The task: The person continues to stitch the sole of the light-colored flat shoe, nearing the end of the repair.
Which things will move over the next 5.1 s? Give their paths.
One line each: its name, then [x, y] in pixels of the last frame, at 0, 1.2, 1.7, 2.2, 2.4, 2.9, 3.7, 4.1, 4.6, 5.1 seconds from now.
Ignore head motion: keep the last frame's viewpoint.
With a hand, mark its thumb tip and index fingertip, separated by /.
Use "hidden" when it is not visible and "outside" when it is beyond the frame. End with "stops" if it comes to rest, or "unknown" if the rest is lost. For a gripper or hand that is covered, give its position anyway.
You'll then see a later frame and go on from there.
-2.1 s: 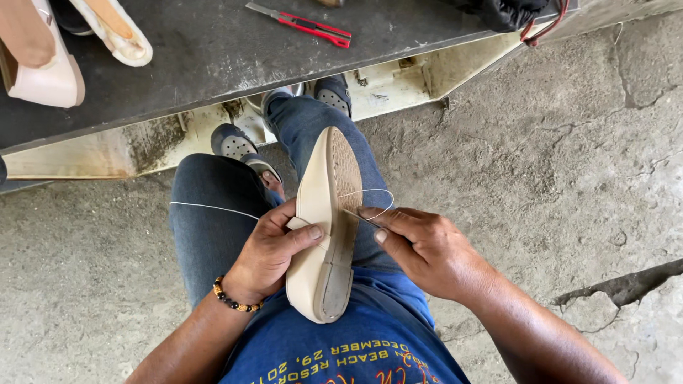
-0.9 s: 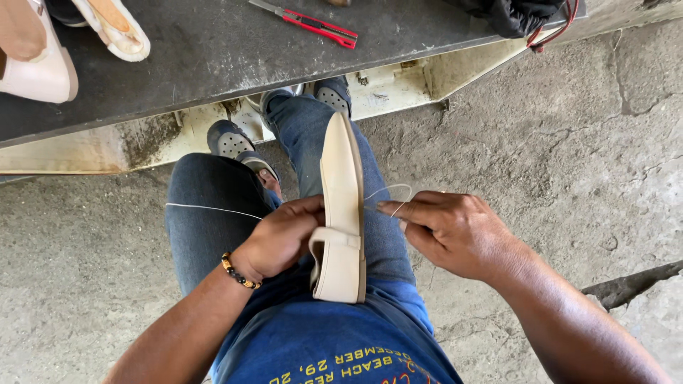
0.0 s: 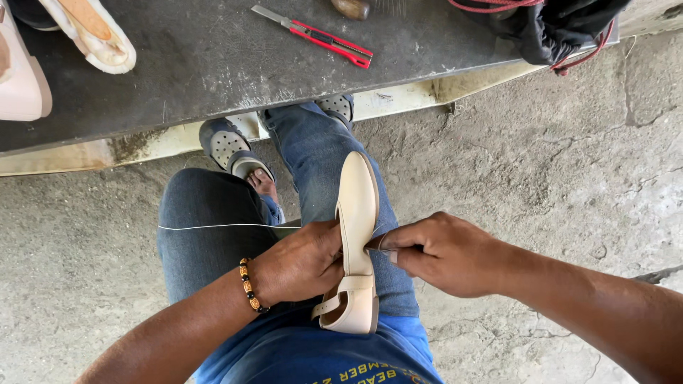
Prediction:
cream flat shoe with strap: [355, 243] [352, 242] [354, 239] [352, 242] [352, 243] [342, 242] [325, 241] [331, 242] stops
hooked stitching awl: [384, 251] [400, 250] [397, 246] [387, 242] [388, 241] [399, 248] [371, 246] [375, 256] [382, 244] [384, 254]
white thread: [267, 226] [259, 204] [268, 222] [308, 254] [195, 283] [249, 250] [198, 232] [259, 214] [250, 252] [247, 262]
left hand: [347, 259]/[361, 241] [336, 248]/[336, 249] [347, 259]/[347, 255] [296, 272]/[305, 277] [317, 243]/[331, 239] [339, 247]/[349, 241] [274, 217]/[282, 202] [227, 203]/[223, 177] [335, 268]/[327, 252] [335, 254]/[335, 253]
right hand: [395, 255]/[370, 250] [391, 252]/[399, 253] [391, 250]/[390, 242] [389, 247]/[386, 240] [383, 247]/[380, 239] [370, 243]/[410, 249] [343, 265]/[365, 260] [358, 264]/[362, 261] [385, 245]/[378, 238] [387, 258]/[377, 248]

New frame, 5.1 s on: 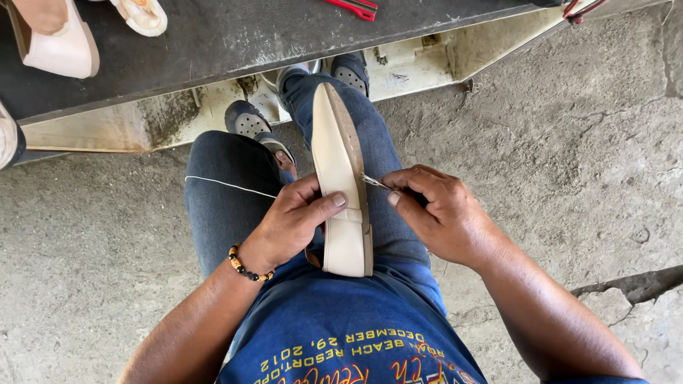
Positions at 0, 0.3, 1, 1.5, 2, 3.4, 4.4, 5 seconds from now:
hooked stitching awl: [391, 189] [399, 198] [402, 193] [421, 211] [405, 200] [403, 194] [401, 189] [405, 187]
white thread: [263, 194] [266, 187] [267, 186] stops
right hand: [393, 192]/[383, 184] [398, 199]/[390, 190] [399, 198]/[391, 188] [425, 198]/[413, 193] [401, 201]/[393, 192] [400, 197]/[390, 185] [400, 190]/[388, 182] [406, 189]/[399, 184]

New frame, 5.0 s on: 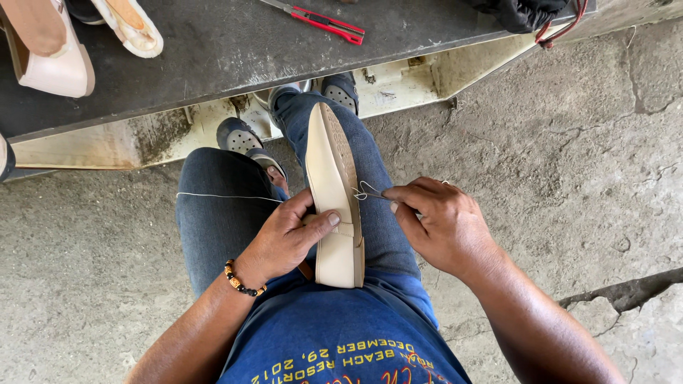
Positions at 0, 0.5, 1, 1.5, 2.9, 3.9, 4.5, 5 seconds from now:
cream flat shoe with strap: [335, 197] [336, 198] [334, 198] [334, 198] [362, 197] [340, 214] [347, 210] [345, 210]
hooked stitching awl: [393, 201] [386, 194] [386, 196] [387, 200] [425, 222] [380, 188] [384, 201] [377, 204]
white thread: [263, 198] [262, 198] [261, 198] [261, 199] [262, 209] [252, 221] [225, 204] [306, 203]
left hand: [337, 218]/[336, 213] [338, 217]/[339, 212] [336, 218]/[337, 214] [337, 218]/[336, 213] [345, 218]/[350, 213] [330, 224]/[337, 228] [300, 210]/[287, 225] [297, 214]/[275, 217]
right hand: [393, 203]/[387, 198] [384, 197]/[375, 190] [383, 196]/[373, 191] [386, 203]/[378, 199] [434, 226]/[410, 231] [370, 193]/[370, 185] [347, 215]/[379, 203] [346, 216]/[381, 214]

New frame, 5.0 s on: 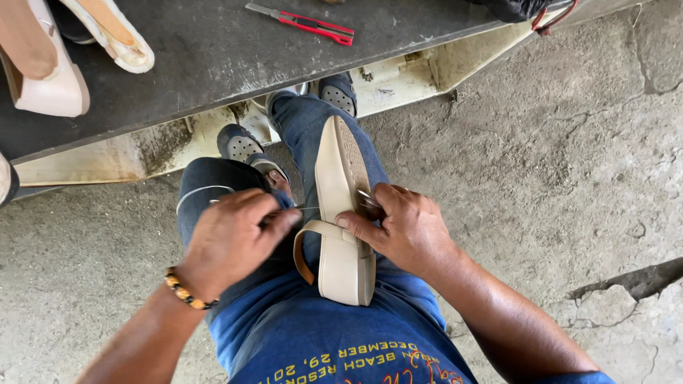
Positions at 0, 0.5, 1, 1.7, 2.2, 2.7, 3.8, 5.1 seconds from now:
cream flat shoe with strap: [344, 212] [346, 211] [336, 217] [338, 216] [351, 216] [358, 218] [359, 208] [345, 208]
hooked stitching awl: [376, 205] [413, 204] [388, 231] [386, 223] [386, 215] [376, 212] [387, 209] [416, 206]
white thread: [304, 208] [263, 233] [253, 222] [255, 220] [263, 202] [270, 198] [239, 181] [258, 206]
left hand: [296, 219]/[273, 224] [354, 247]/[353, 229] [335, 244]/[337, 220] [327, 249]/[337, 222] [353, 223]/[365, 197] [356, 230]/[365, 212] [343, 205]/[336, 200] [360, 240]/[350, 193]
right hand: [345, 219]/[380, 214] [414, 170]/[407, 172] [389, 242]/[372, 211] [398, 229]/[374, 212] [409, 223]/[380, 208] [402, 216]/[369, 212] [392, 213]/[387, 207] [410, 215]/[402, 232]

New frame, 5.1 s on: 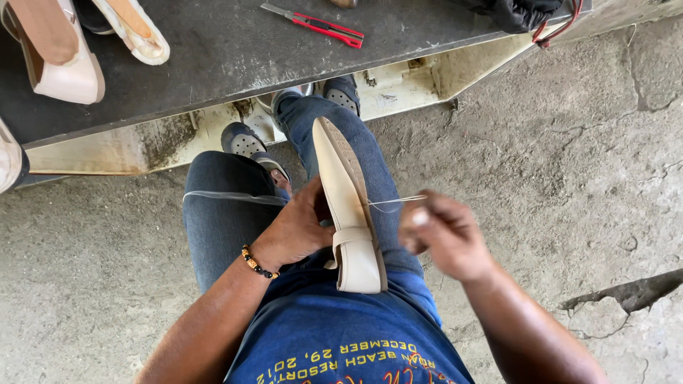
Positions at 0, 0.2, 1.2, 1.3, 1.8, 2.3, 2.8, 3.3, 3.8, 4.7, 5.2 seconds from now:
hooked stitching awl: [418, 205] [442, 198] [390, 203] [391, 207] [396, 225] [392, 223] [387, 232] [385, 230] [388, 219] [398, 223] [396, 218]
white thread: [267, 199] [269, 194] [269, 183] [269, 183] [270, 187] [266, 188] [266, 189] [264, 198] [268, 191] stops
left hand: [362, 238]/[354, 193] [357, 231]/[352, 193] [342, 213]/[336, 212] [341, 211]/[337, 211] [339, 212]/[341, 212] [339, 213]/[339, 216] [340, 212]/[339, 217] [339, 217]/[336, 232] [338, 221]/[343, 212] [338, 228]/[341, 217] [340, 228]/[343, 218]
right hand: [412, 214]/[404, 230] [415, 209]/[417, 212] [397, 208]/[389, 200] [396, 209]/[385, 203] [397, 225]/[388, 221] [395, 227]/[387, 223] [387, 232]/[378, 230] [384, 230]/[378, 231] [391, 225]/[384, 228] [401, 229]/[392, 219] [398, 221]/[391, 215]

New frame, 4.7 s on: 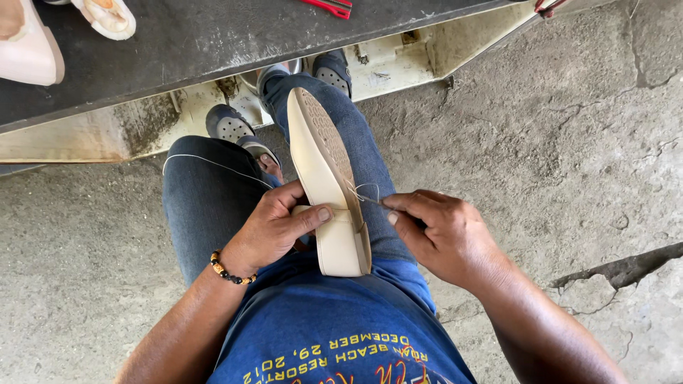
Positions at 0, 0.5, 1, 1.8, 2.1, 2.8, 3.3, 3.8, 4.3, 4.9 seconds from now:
hooked stitching awl: [390, 207] [387, 202] [389, 196] [383, 201] [384, 208] [376, 185] [386, 198] [403, 206] [391, 209] [388, 191]
right hand: [392, 214]/[383, 203] [389, 205]/[381, 199] [394, 200]/[388, 194] [381, 200]/[373, 198] [380, 206]/[372, 209] [379, 191]/[371, 189] [386, 199]/[380, 194] [402, 212]/[389, 207] [393, 212]/[385, 208] [391, 195]/[384, 191]

